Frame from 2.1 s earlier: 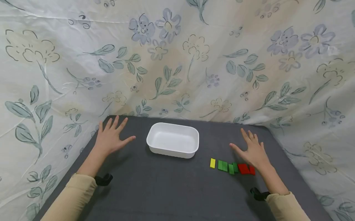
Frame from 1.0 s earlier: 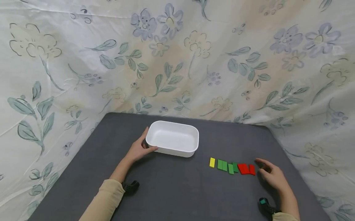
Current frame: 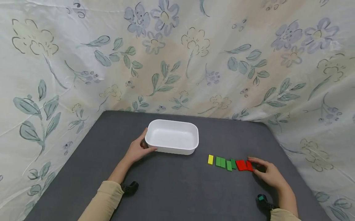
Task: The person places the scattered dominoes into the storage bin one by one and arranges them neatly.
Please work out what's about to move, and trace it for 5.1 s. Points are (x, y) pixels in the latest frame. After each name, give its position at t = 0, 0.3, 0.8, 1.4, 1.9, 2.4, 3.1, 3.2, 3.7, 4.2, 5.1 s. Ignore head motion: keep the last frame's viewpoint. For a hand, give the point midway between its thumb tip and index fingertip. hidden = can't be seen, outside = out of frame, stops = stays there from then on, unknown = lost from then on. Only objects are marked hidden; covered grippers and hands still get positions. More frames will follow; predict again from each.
red domino: (250, 166) (248, 165) (247, 170) (247, 168) (249, 163) (245, 153) (219, 142) (216, 141) (202, 138) (187, 135) (165, 135)
right hand: (251, 166) (250, 166) (249, 171) (250, 171) (252, 165) (249, 155) (224, 144) (220, 143) (206, 141) (191, 137) (169, 136)

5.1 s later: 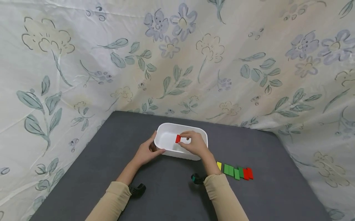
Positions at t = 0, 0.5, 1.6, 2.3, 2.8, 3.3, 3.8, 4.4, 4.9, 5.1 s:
red domino: (178, 139) (170, 139) (163, 137) stops
right hand: (180, 140) (173, 140) (166, 139) (174, 136) (192, 139) (214, 147) (235, 155) (255, 166) (252, 175) (252, 175)

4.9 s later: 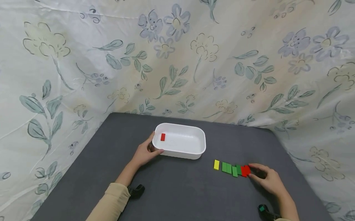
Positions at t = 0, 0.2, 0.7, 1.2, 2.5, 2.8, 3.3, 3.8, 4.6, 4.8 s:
red domino: (248, 170) (248, 171) (247, 170) (248, 169) (240, 158) (232, 151) (223, 146) (212, 140) (186, 138) (183, 137)
right hand: (249, 171) (249, 172) (249, 172) (250, 171) (243, 160) (235, 153) (226, 147) (215, 142) (189, 140) (185, 139)

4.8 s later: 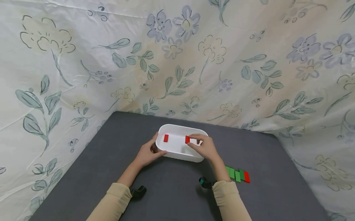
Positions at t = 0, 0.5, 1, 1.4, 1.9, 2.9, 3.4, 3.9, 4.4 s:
red domino: (187, 140) (180, 138) (173, 137) (170, 136) stops
right hand: (189, 141) (181, 139) (175, 137) (172, 137) (171, 138) (170, 138) (171, 133) (179, 135) (193, 147)

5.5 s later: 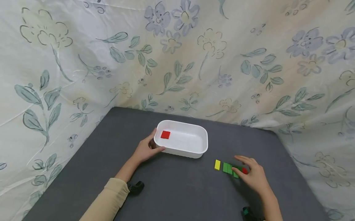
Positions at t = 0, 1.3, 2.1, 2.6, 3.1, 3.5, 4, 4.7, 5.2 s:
red domino: (245, 171) (247, 173) (247, 172) (247, 169) (241, 161) (235, 156) (222, 147) (199, 139) (188, 138)
right hand: (235, 163) (248, 175) (248, 175) (248, 170) (242, 164) (236, 158) (223, 149) (200, 140) (189, 140)

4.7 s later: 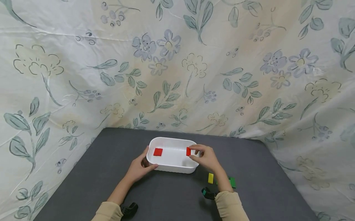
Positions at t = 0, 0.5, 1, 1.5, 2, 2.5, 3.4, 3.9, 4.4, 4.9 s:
red domino: (189, 152) (179, 152) (173, 152) (170, 156) (167, 153) (163, 152) stops
right hand: (190, 153) (180, 153) (174, 154) (172, 156) (168, 154) (165, 153) (168, 149) (188, 154) (210, 165) (230, 174)

